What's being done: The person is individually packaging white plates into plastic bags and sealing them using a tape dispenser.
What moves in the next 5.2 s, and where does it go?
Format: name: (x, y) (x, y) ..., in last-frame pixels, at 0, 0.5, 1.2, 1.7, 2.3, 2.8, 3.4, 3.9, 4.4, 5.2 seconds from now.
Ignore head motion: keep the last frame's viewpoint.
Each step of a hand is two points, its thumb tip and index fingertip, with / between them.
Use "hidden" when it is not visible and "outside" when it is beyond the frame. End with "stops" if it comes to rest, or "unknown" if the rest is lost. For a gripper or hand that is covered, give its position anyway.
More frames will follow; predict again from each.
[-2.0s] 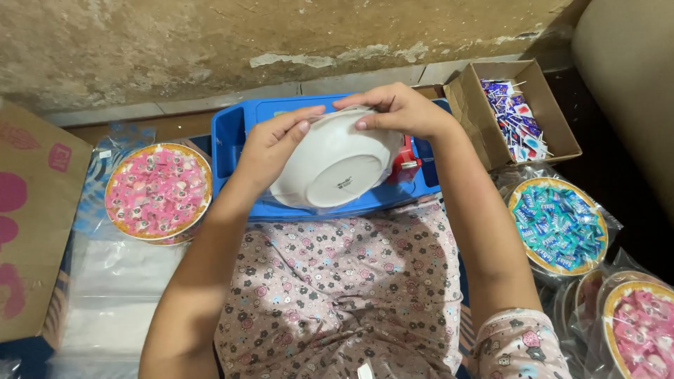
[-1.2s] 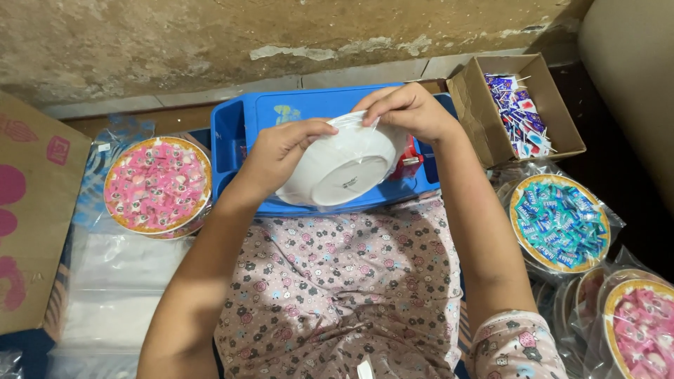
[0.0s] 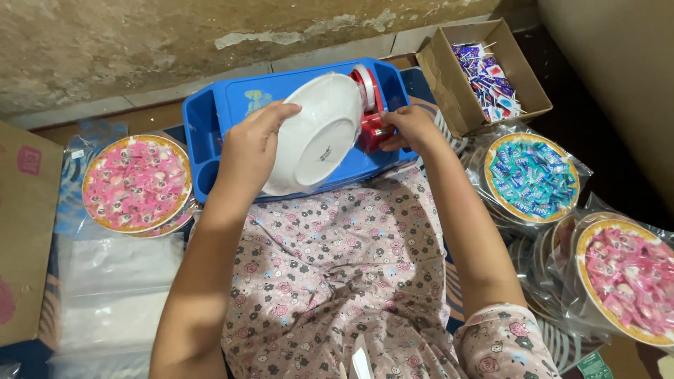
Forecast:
bagged plate of pink candies: (313, 134) (311, 135) (318, 136) (320, 142) (323, 139) (326, 138) (324, 138) (326, 137) (323, 133) (319, 138)
left hand: (263, 120)/(301, 104) (261, 122)/(300, 103) (271, 124)/(307, 108) (280, 128)/(314, 114) (291, 132)/(323, 117) (293, 129)/(316, 108) (293, 130)/(324, 116) (292, 125)/(323, 124) (283, 120)/(314, 122) (281, 126)/(308, 129)
right hand: (379, 114)/(391, 117) (393, 139)/(393, 150) (386, 141)/(393, 150) (378, 128)/(384, 143) (339, 119)/(350, 136) (347, 131)/(359, 120) (337, 137)/(357, 136) (335, 135)/(350, 134) (346, 137)/(359, 135) (372, 84)/(355, 70)

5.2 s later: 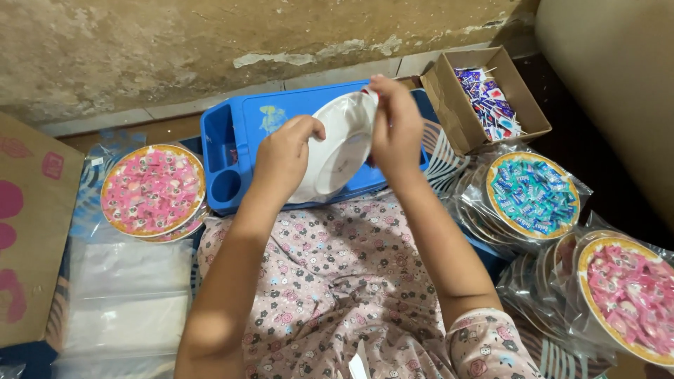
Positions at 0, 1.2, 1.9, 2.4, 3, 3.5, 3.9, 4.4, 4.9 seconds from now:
bagged plate of pink candies: (332, 147) (305, 145) (309, 146) (310, 144) (311, 146) (317, 146) (324, 150) stops
left hand: (296, 136)/(322, 139) (266, 134)/(270, 118) (279, 116)/(294, 104) (280, 122)/(289, 106) (277, 125)/(295, 123) (287, 132)/(306, 130) (297, 133)/(318, 131) (295, 133)/(315, 130) (299, 134)/(321, 131)
right hand: (383, 99)/(368, 86) (368, 114)/(364, 94) (334, 95)/(325, 94) (334, 100)/(322, 94) (340, 100)/(331, 100) (402, 122)/(398, 121) (387, 133)/(388, 139) (397, 149)/(396, 160) (394, 153)/(393, 167)

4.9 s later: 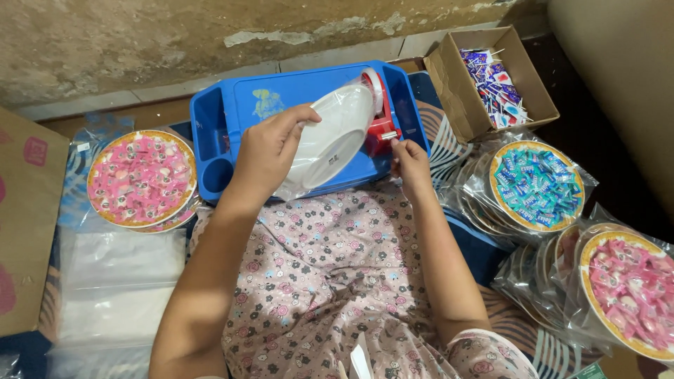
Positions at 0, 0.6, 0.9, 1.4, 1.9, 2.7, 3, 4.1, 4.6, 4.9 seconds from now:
bagged plate of pink candies: (325, 139) (326, 139) (328, 138) (331, 142) (332, 138) (331, 143) (330, 137) (329, 150) (324, 170) (298, 173)
left hand: (294, 122)/(317, 119) (295, 126)/(315, 122) (301, 126)/(321, 124) (304, 130)/(326, 128) (303, 131)/(325, 126) (306, 127)/(326, 125) (304, 119)/(322, 118) (291, 168)/(308, 168) (277, 197)/(272, 178) (227, 202)/(220, 177)
right hand: (395, 141)/(393, 155) (403, 134)/(407, 141) (380, 128)/(375, 139) (349, 123)/(355, 146) (355, 131)/(362, 132) (346, 138)/(362, 143) (341, 131)/(359, 138) (381, 130)/(356, 125) (370, 182)/(361, 157) (354, 193)/(337, 167)

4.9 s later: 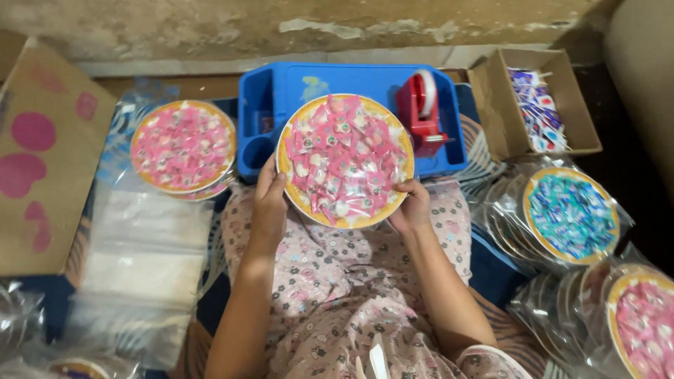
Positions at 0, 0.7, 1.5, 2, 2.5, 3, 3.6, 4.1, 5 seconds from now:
bagged plate of pink candies: (344, 161) (201, 151) (203, 136) (179, 138) stops
bagged plate of blue candies: (571, 215) (571, 215) (571, 215) (571, 215) (571, 215) (571, 215) (571, 215) (535, 206) (524, 169)
left hand: (284, 174)/(279, 149) (138, 183)/(118, 167) (145, 165)/(129, 169) (285, 148)/(282, 128) (323, 156)/(329, 144) (310, 136)/(321, 125) (473, 170)/(486, 164) (508, 188)/(502, 175) (505, 164)/(494, 156)
right hand: (399, 188)/(386, 161) (231, 138)/(226, 119) (223, 120)/(208, 86) (371, 148)/(363, 139) (366, 149)/(366, 145) (369, 151)/(368, 144) (541, 195)/(553, 184) (532, 236)/(574, 250) (563, 217)/(564, 216)

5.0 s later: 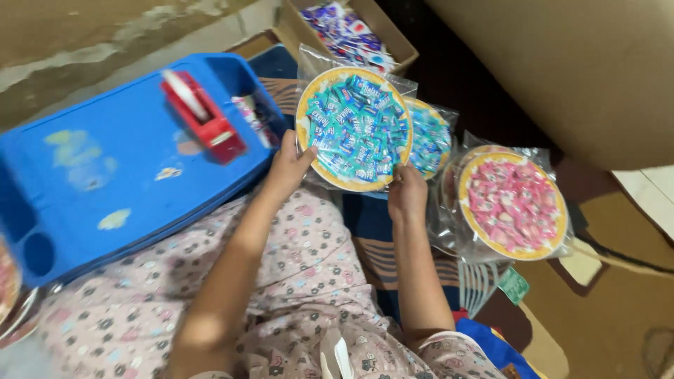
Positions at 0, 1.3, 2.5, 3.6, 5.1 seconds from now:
bagged plate of blue candies: (354, 128) (115, 213) (116, 223) (114, 223) (139, 195)
left hand: (318, 148)/(308, 143) (79, 272)/(83, 272) (111, 341)/(115, 325) (115, 295)/(102, 278) (41, 165)/(40, 166)
right hand: (397, 168)/(398, 167) (176, 214)/(182, 195) (230, 262)/(221, 255) (188, 255)/(164, 248) (129, 120)/(137, 120)

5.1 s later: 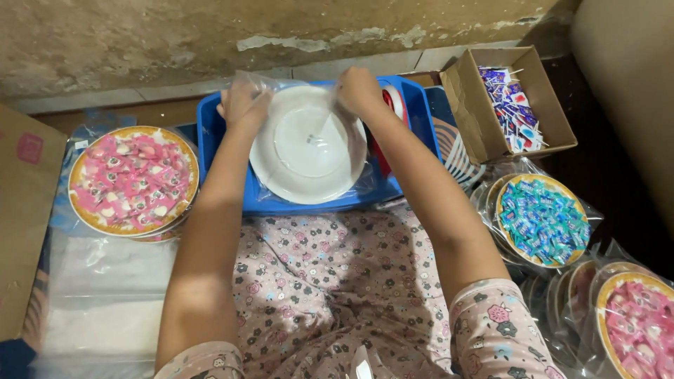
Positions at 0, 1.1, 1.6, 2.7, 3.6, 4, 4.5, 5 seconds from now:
left hand: (272, 92)/(265, 93) (262, 97)/(253, 93) (261, 99)/(254, 78) (287, 95)/(289, 84) (310, 93)/(309, 95) (316, 82)/(325, 81) (315, 65)/(314, 69) (300, 63)/(306, 66)
right hand: (344, 86)/(345, 88) (310, 21)/(301, 5) (298, 30)/(290, 29) (324, 19)/(316, 13) (355, 79)/(359, 74) (351, 79)/(360, 59) (326, 97)/(323, 70) (327, 100)/(330, 100)

